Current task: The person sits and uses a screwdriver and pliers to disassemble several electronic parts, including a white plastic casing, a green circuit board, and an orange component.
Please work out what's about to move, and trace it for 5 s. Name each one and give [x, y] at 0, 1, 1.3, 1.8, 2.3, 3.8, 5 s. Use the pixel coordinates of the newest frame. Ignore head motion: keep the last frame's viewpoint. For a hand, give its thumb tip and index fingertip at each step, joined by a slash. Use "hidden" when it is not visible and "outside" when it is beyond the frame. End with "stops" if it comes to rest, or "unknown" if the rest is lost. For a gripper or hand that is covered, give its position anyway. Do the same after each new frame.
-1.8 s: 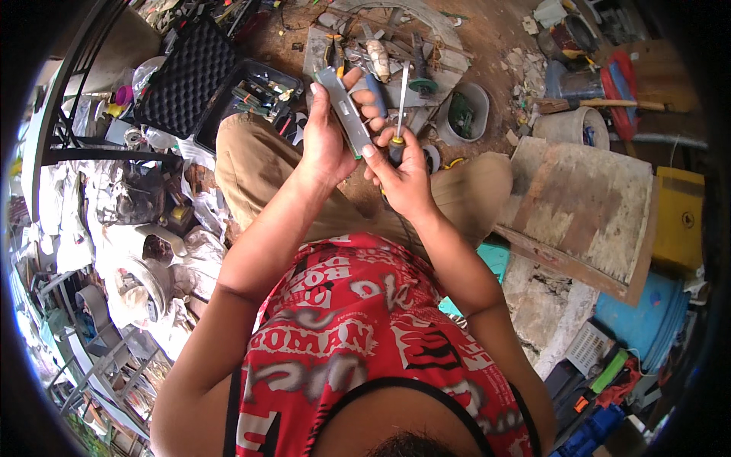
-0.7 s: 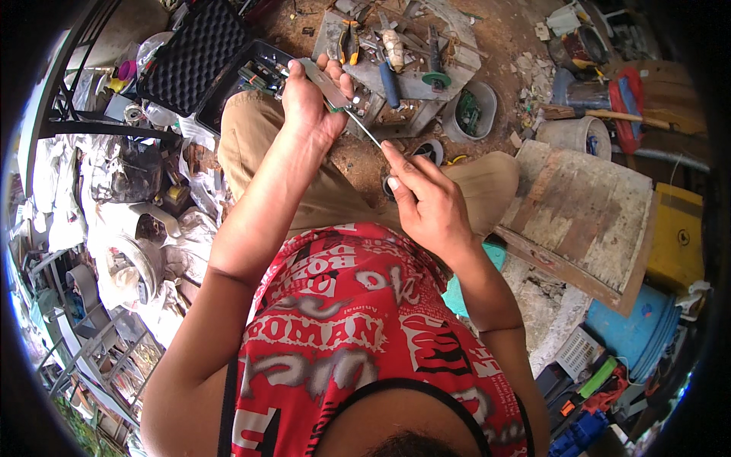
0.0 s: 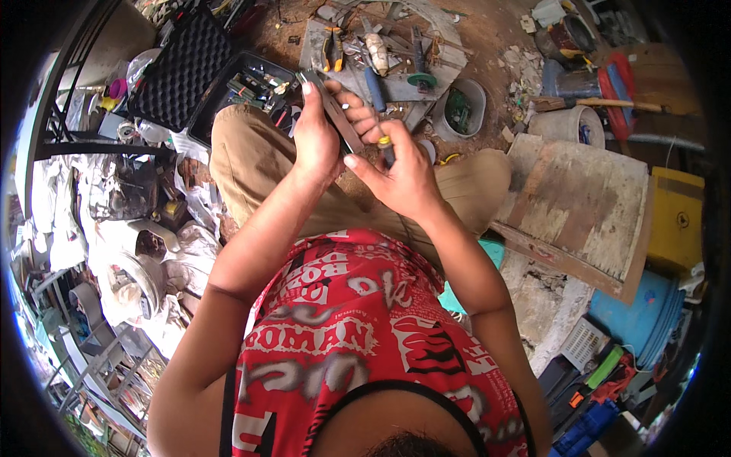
black and yellow screwdriver: [384, 138] [448, 127] [428, 115] [418, 93] [433, 144] [444, 164] [406, 165]
green RAM circuit board: [333, 115] [335, 136] [332, 136] [326, 131] [399, 114] hidden hidden
silver metal RAM cover: [338, 114] [429, 87] [414, 82] [398, 90] hidden hidden hidden
left hand: [303, 86]/[341, 86] [314, 100]/[368, 109] [315, 102]/[361, 109] [307, 99]/[355, 100] [388, 101]/[407, 96] [253, 109]/[234, 89] [270, 150]/[270, 152]
right hand: [354, 158]/[377, 137] [449, 107]/[439, 108] [429, 87]/[422, 88] [417, 67]/[413, 74] [411, 149]/[414, 144] [453, 153]/[453, 155] [402, 173]/[401, 161]

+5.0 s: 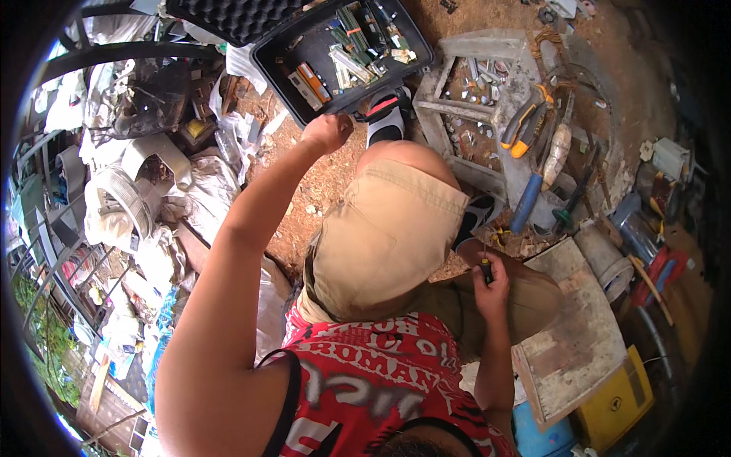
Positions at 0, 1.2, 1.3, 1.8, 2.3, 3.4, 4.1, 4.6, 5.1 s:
black and yellow screwdriver: [484, 263] [484, 261] [488, 262] [556, 360] [546, 372] [544, 365] [544, 361] stops
orange RAM module: [313, 82] [309, 73] [322, 60] [517, 365] [514, 376] [518, 368] [517, 363] stops
left hand: [350, 128]/[347, 125] [312, 68]/[308, 62] [303, 50]/[305, 49] [491, 310]/[506, 270] [494, 327]/[514, 300] [487, 330]/[506, 294] [484, 325]/[505, 285] [481, 327]/[517, 290] [484, 324]/[513, 286]
right hand: [477, 268]/[482, 254] [477, 264]/[483, 252] [480, 265]/[486, 252] [539, 358]/[550, 337] [534, 370]/[544, 354] [527, 368]/[539, 343] [527, 365]/[540, 338] [520, 355]/[546, 336] [529, 358]/[544, 336]

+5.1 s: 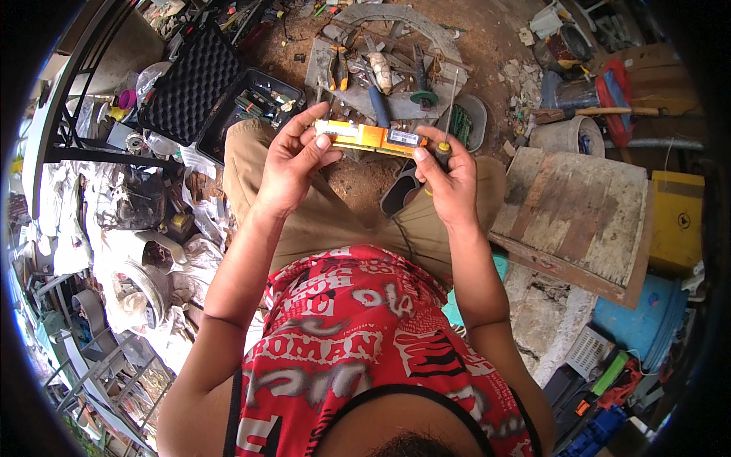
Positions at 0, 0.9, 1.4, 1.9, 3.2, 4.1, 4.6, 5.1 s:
black and yellow screwdriver: [444, 144] [450, 163] [448, 162] [486, 170] [461, 167] stops
orange RAM module: [370, 137] [372, 152] [372, 152] [421, 159] [395, 158] stops
left hand: [325, 138]/[326, 109] [332, 153]/[323, 157] [331, 152]/[322, 156] [385, 164]/[384, 147] [343, 134]/[361, 133] [338, 136]/[359, 135] stops
right hand: [418, 150]/[418, 131] [416, 169]/[423, 162] [414, 170]/[423, 161] [462, 172]/[471, 159] [437, 170]/[436, 153] unknown

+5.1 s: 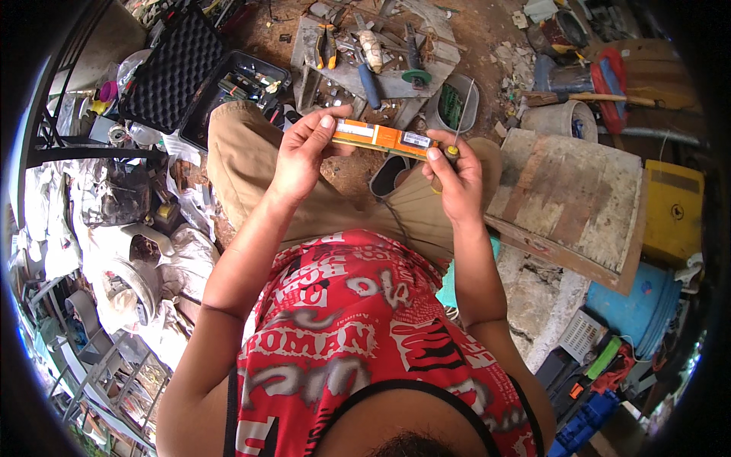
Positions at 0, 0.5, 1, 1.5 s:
orange RAM module: [384, 139] [381, 129] [376, 129] [373, 130]
left hand: [328, 118]/[347, 111] [349, 135]/[345, 100] [346, 132]/[345, 101] [342, 131]/[339, 105]
right hand: [429, 152]/[430, 133] [419, 154]/[421, 129] [419, 152]/[416, 133] [420, 149]/[415, 134]

